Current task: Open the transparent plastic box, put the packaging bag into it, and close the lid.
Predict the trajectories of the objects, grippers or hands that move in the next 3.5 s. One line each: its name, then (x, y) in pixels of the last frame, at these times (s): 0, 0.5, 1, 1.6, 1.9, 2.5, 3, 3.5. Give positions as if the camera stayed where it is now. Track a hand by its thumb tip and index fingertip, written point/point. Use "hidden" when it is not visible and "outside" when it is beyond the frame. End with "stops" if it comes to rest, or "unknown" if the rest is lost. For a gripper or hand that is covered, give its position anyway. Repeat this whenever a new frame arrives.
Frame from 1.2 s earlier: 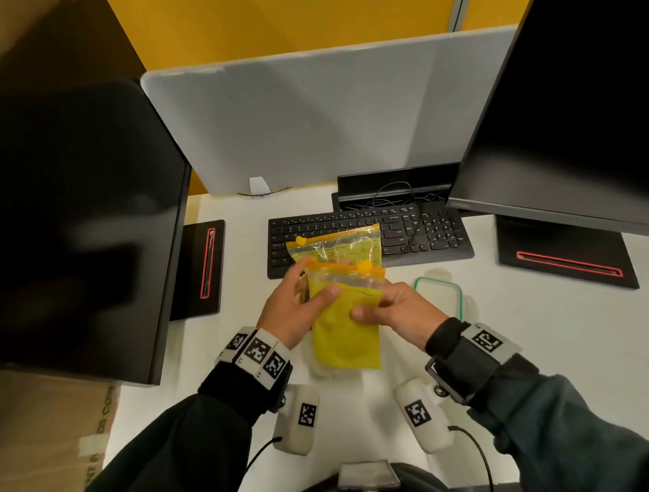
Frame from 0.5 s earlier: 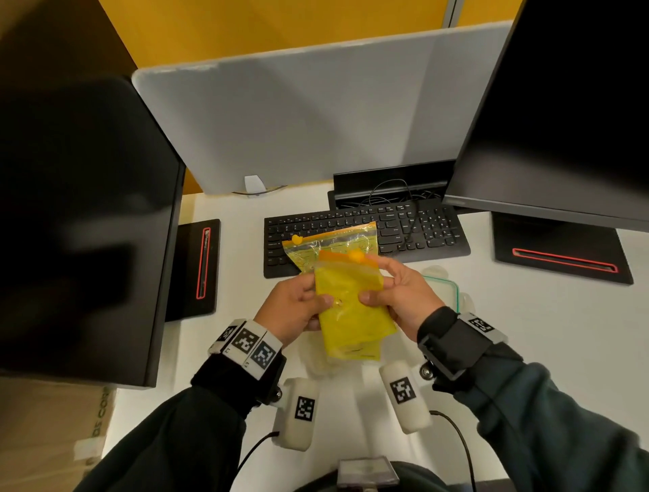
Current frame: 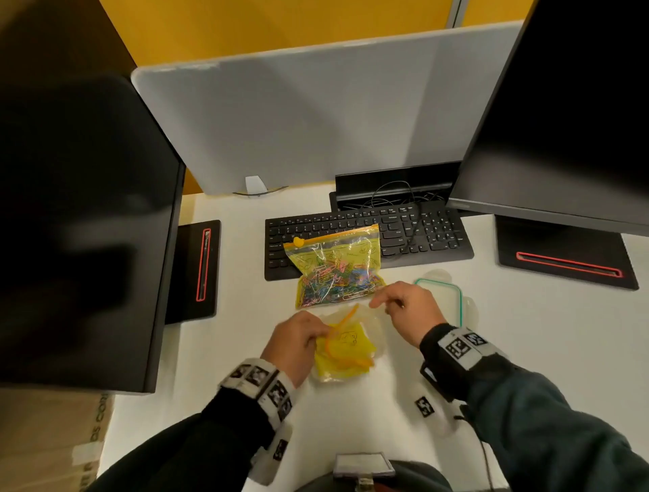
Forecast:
small yellow zip bag: (344, 349) (350, 337) (345, 341) (345, 341) (345, 341) (345, 341) (345, 341) hidden
clear lid with green rim: (440, 303) (430, 318) (350, 331) (348, 327) (344, 333) (345, 335) (344, 337) (359, 324)
left hand: (312, 332)/(337, 330) (328, 346)/(331, 346) (325, 337)/(316, 324) (305, 327)/(307, 323) (313, 333)/(308, 325) (310, 325)/(308, 315) (313, 329)/(312, 344) (370, 351)/(351, 286)
right hand: (396, 304)/(371, 309) (457, 402)/(442, 373) (386, 327)/(394, 325) (379, 321)/(396, 323) (376, 334)/(391, 327) (379, 332)/(394, 330) (378, 324)/(385, 350) (373, 325)/(373, 316)

